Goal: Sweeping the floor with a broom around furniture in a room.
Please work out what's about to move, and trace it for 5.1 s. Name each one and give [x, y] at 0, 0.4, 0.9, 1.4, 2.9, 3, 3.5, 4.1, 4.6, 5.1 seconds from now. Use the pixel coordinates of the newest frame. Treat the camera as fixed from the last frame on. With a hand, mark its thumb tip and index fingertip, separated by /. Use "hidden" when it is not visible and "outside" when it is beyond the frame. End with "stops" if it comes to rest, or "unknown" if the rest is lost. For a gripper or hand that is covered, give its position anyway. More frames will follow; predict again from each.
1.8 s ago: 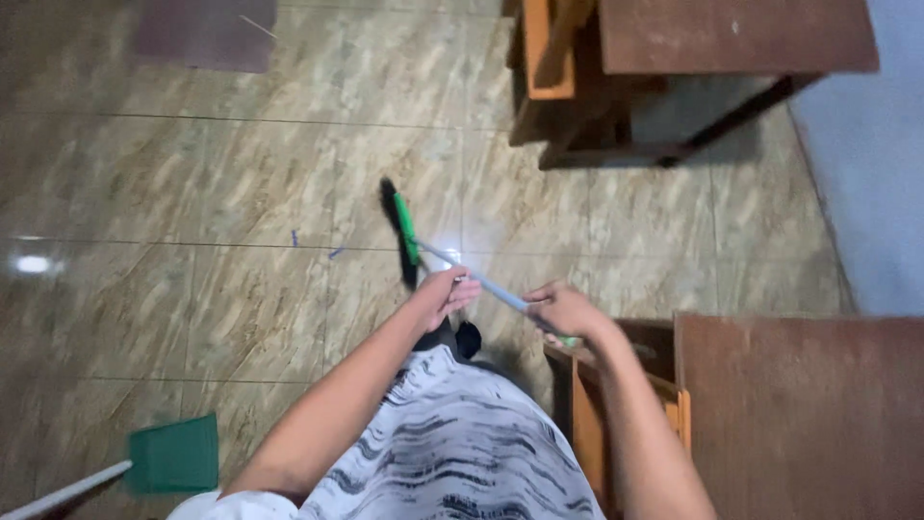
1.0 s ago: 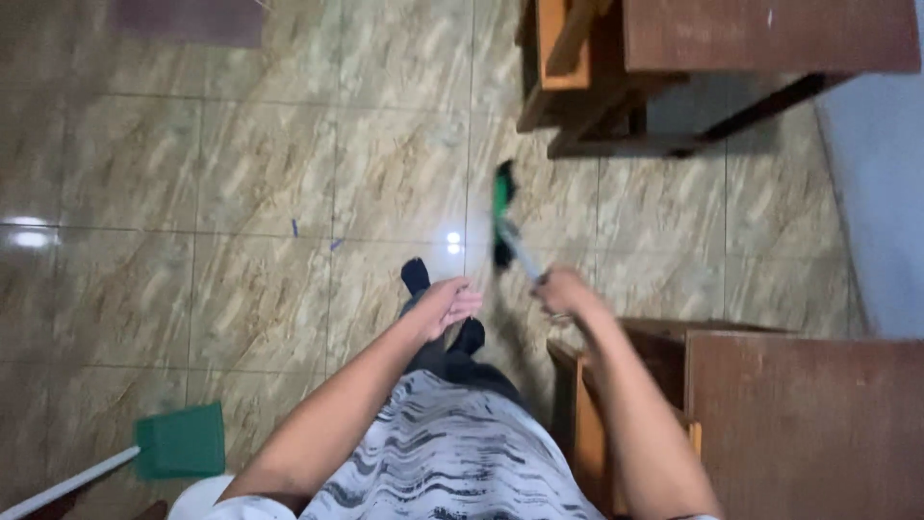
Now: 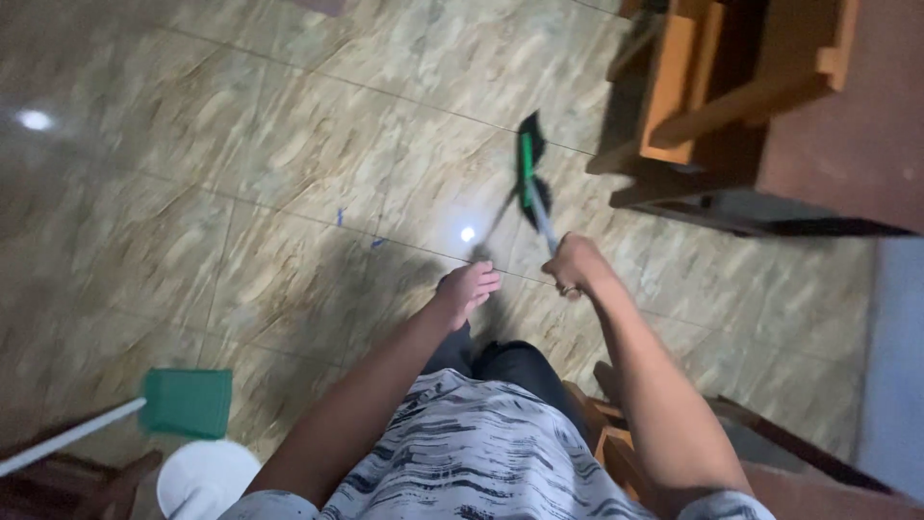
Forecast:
green broom with black bristles: [537, 205] [434, 212] [662, 315] [623, 296] [525, 304] [536, 289] [547, 226] [528, 76] outside outside
left hand: [483, 266]/[494, 269] [481, 252]/[489, 259] [576, 291]/[575, 297] [567, 297]/[568, 304] [554, 337]/[558, 342] [550, 314]/[555, 320] [548, 247]/[559, 253] [609, 152]/[623, 110] outside outside
right hand: [546, 268]/[560, 273] [515, 278]/[516, 276] [723, 409]/[725, 411] [613, 364]/[632, 373] [589, 392]/[590, 398] [603, 379]/[602, 384] [575, 289]/[584, 300] [663, 123]/[654, 149] outside outside

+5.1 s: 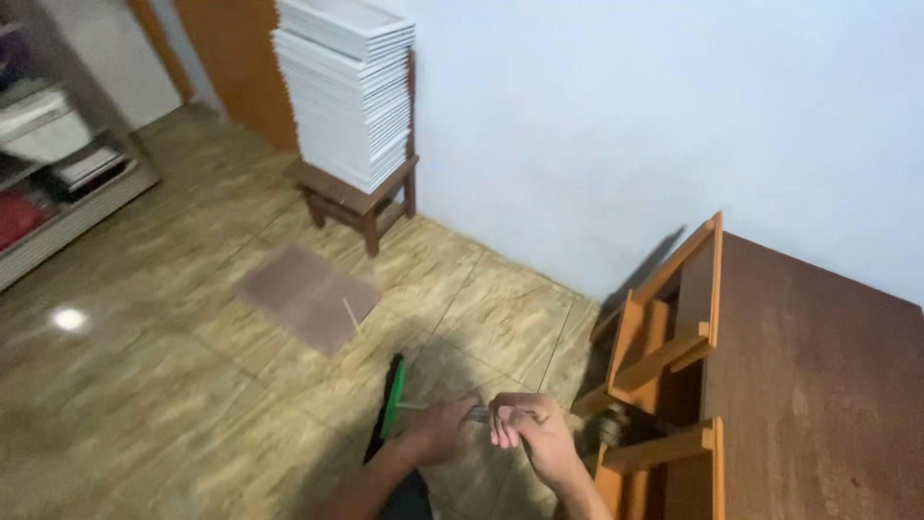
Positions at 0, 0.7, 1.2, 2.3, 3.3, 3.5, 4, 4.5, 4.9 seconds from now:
green broom with black bristles: [407, 406] [366, 238] [388, 175] [417, 135] [432, 128] [431, 110] [429, 133] [416, 103] [424, 128]
left hand: [458, 421]/[476, 399] [435, 261]/[428, 266] [441, 215]/[436, 214] [441, 186]/[438, 187] [455, 173]/[451, 175] [461, 149]/[454, 153] [461, 175]/[460, 177] [443, 149]/[442, 149] [453, 172]/[457, 171]
right hand: [505, 405]/[506, 432] [419, 220]/[425, 242] [416, 141]/[428, 164] [432, 117]/[436, 130] [446, 101]/[445, 116] [453, 83]/[448, 94] [454, 105]/[447, 112] [446, 78]/[443, 89] [446, 95]/[443, 107]

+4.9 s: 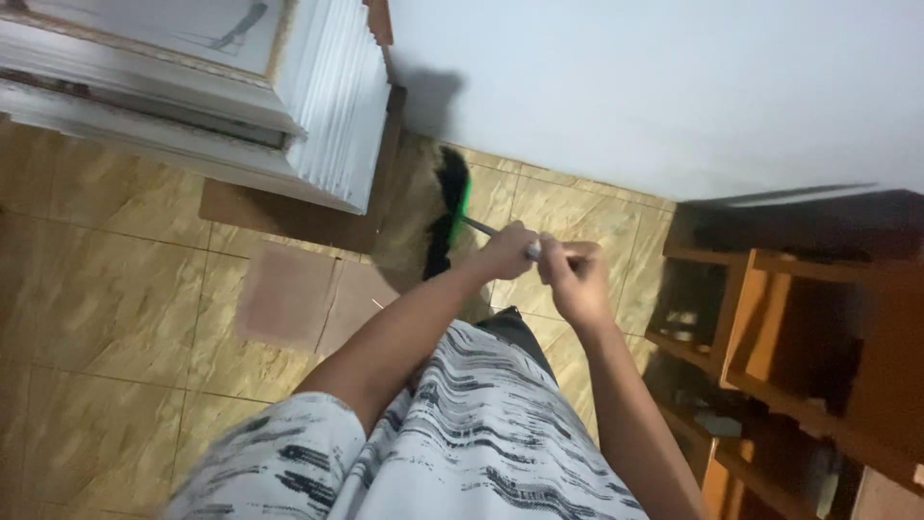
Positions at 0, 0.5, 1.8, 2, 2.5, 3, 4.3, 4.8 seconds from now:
green broom with black bristles: [469, 222] [421, 210] [492, 227] [478, 223] [444, 265] [532, 363] [530, 272] [513, 223]
left hand: [529, 256]/[534, 249] [494, 248]/[487, 240] [528, 284]/[521, 265] [515, 286]/[515, 266] [486, 324]/[479, 317] [538, 414]/[542, 412] [553, 371]/[543, 362] [519, 298]/[511, 292]
right hand: [543, 238]/[544, 278] [494, 231]/[491, 261] [530, 255]/[523, 289] [520, 259]/[510, 298] [477, 329]/[482, 347] [549, 430]/[547, 451] [588, 363]/[561, 399] [533, 278]/[518, 305]

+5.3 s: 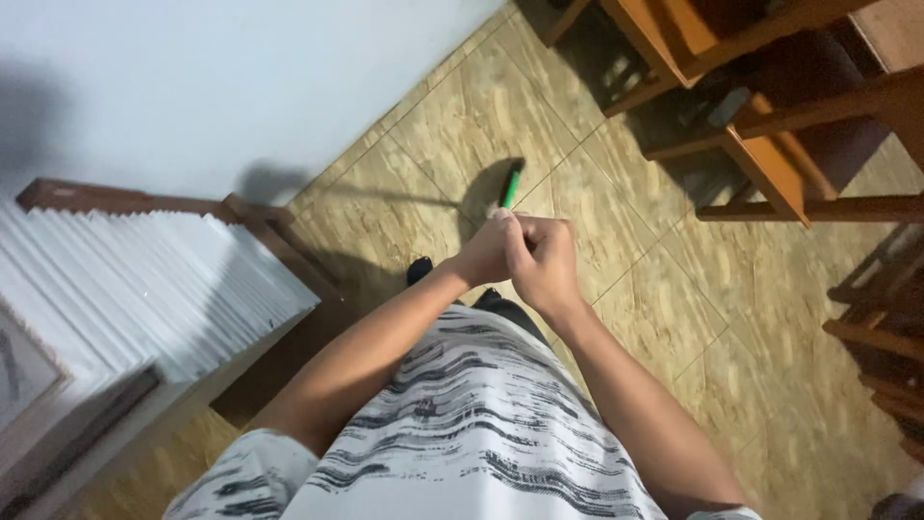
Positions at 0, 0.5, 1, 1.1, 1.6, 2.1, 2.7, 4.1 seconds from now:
green broom with black bristles: [508, 196] [447, 185] [477, 184] [449, 168] [435, 177] [464, 185] [430, 194] [417, 237]
left hand: [540, 254]/[533, 252] [494, 234]/[489, 231] [525, 228]/[526, 223] [507, 216]/[506, 215] [508, 226]/[505, 222] [526, 218]/[518, 215] [501, 227]/[500, 223] [504, 258]/[501, 257]
right hand: [502, 213]/[516, 248] [466, 216]/[476, 232] [496, 196]/[509, 225] [477, 185]/[497, 222] [472, 202]/[491, 226] [499, 191]/[513, 225] [466, 206]/[488, 229] [489, 253]/[510, 273]

